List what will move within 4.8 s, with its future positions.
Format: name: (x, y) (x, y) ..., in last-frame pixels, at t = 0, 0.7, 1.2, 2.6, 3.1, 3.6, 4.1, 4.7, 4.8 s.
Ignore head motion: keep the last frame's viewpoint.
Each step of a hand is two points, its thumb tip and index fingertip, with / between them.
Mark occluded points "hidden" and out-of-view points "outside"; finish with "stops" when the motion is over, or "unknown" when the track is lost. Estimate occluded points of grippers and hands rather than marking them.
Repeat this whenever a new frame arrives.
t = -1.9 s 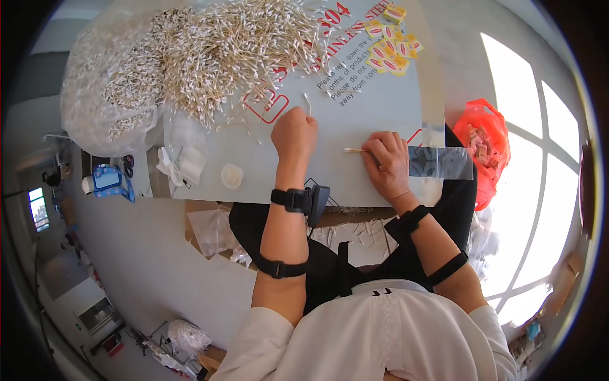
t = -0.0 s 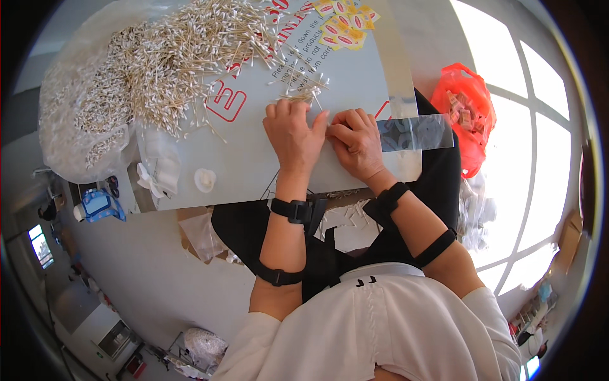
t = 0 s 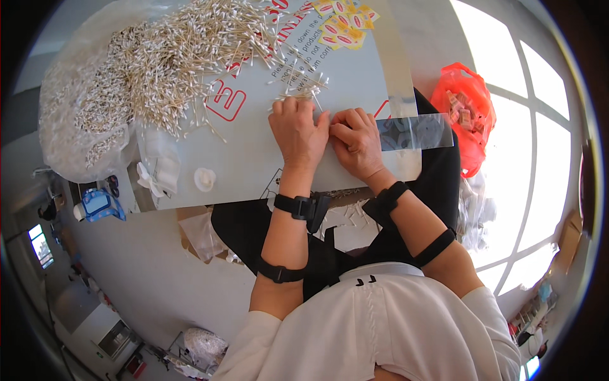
small bunch of cotton swabs: (304, 88) (300, 95) (292, 102) (301, 97) (301, 97) (301, 97) (301, 97) (306, 88) (306, 87)
left hand: (318, 115)/(311, 108) (264, 121)/(265, 112) (272, 118)/(274, 111) (311, 204)/(313, 201) (275, 147)/(270, 144) (297, 171)/(292, 169) (317, 139)/(313, 133) (318, 105)/(310, 105) (318, 104)/(310, 105)
right hand: (337, 138)/(336, 136) (337, 138)/(339, 133) (312, 106)/(306, 100) (344, 109)/(343, 105) (341, 137)/(339, 131) (347, 141)/(347, 128) (346, 145)/(346, 140) (349, 145)/(353, 143) (349, 145)/(352, 143)

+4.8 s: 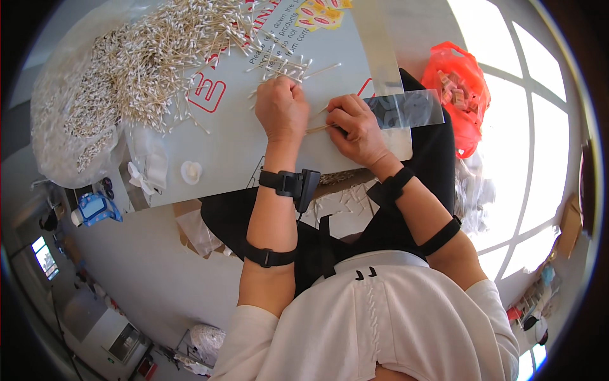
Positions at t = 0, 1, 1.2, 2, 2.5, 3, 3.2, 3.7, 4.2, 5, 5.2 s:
small bunch of cotton swabs: (285, 70) (279, 83) (279, 83) (285, 84) (293, 84) (309, 113) (309, 113) (309, 113) (309, 113) (315, 118) (314, 117)
left hand: (300, 88)/(292, 89) (301, 125)/(301, 127) (312, 159)/(307, 159) (277, 94)/(271, 89) (288, 80)/(288, 74) (276, 89)/(274, 85) (282, 89)/(278, 87) (286, 96)/(281, 93) (285, 90)/(282, 88) (286, 133)/(284, 123) (269, 115)/(270, 107)

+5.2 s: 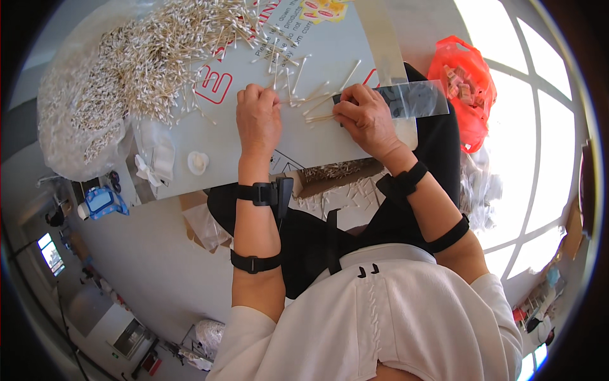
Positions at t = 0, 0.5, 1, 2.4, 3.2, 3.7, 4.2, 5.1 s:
left hand: (274, 106)/(275, 98) (308, 92)/(308, 89) (285, 98)/(279, 92) (290, 87)/(288, 87) (285, 50)/(283, 48) (306, 139)/(302, 133) (279, 96)/(274, 85) (291, 118)/(287, 116)
right hand: (341, 118)/(341, 112) (349, 117)/(346, 113) (374, 76)/(375, 72) (345, 96)/(353, 91) (345, 88)/(351, 86) (345, 87)/(346, 80) (339, 97)/(338, 86) (340, 95)/(343, 87)

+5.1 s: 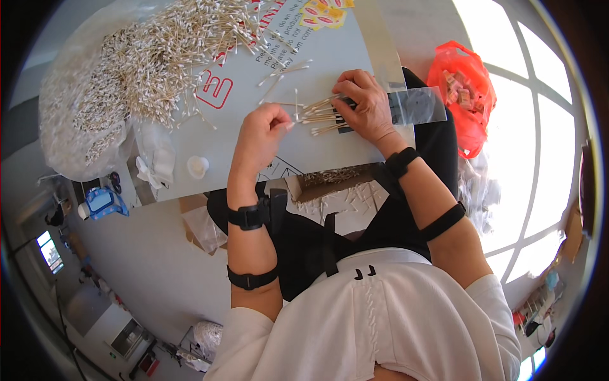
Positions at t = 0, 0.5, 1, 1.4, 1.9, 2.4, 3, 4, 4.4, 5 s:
left hand: (289, 124)/(284, 123) (291, 137)/(286, 138) (294, 163)/(292, 162) (273, 105)/(273, 101) (268, 101)/(264, 97) (274, 84)/(273, 78) (289, 88)/(287, 80) (287, 74)/(287, 68) (289, 50)/(290, 45) (294, 93)/(285, 78)
right hand: (337, 102)/(340, 94) (318, 119)/(304, 111) (323, 92)/(318, 81) (348, 104)/(347, 83) (345, 103)/(348, 85) (345, 103)/(347, 86) (345, 102)/(348, 87) (345, 103)/(347, 88) (346, 102)/(348, 88) (361, 91)/(357, 79)

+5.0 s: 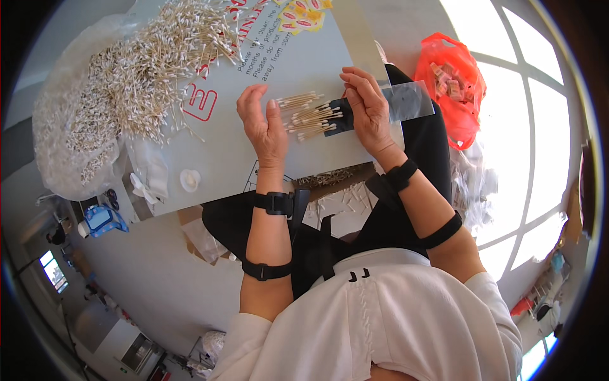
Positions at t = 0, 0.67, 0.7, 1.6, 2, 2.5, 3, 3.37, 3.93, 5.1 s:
small bunch of cotton swabs: (310, 115) (318, 109) (319, 109) (327, 104) (326, 103) (326, 102) (327, 112) (327, 112) (328, 114) (321, 109)
left hand: (280, 99)/(270, 85) (272, 100)/(263, 79) (279, 98)/(267, 79) (345, 121)/(310, 86) unknown
right hand: (347, 92)/(342, 80) (353, 74)/(351, 58) (351, 74)/(348, 59) (343, 85)/(341, 79) (343, 85)/(341, 80) (334, 80)/(337, 79) (340, 86)/(344, 85) (342, 90)/(339, 75) (330, 100)/(326, 98) (332, 116)/(334, 120)

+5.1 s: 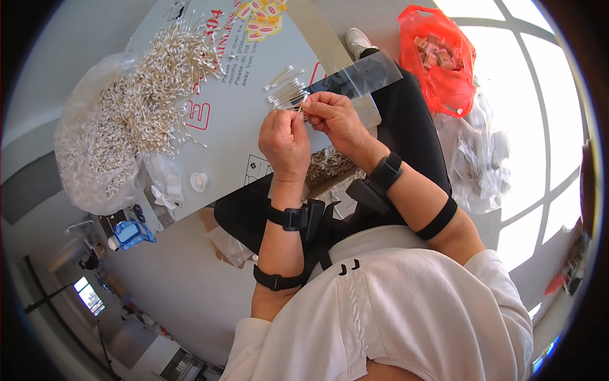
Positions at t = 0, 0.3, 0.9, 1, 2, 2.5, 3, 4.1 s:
left hand: (298, 112)/(295, 119) (300, 112)/(296, 116) (285, 105)/(283, 105) (289, 106)/(285, 107) (296, 105)/(293, 108) (295, 106)/(292, 110) (294, 106)/(291, 110) (296, 102)/(291, 105)
right hand: (303, 103)/(306, 106) (303, 103)/(306, 105) (311, 103)/(314, 107) (312, 104)/(314, 109) (308, 119)/(307, 122) (308, 119)/(305, 121) unknown

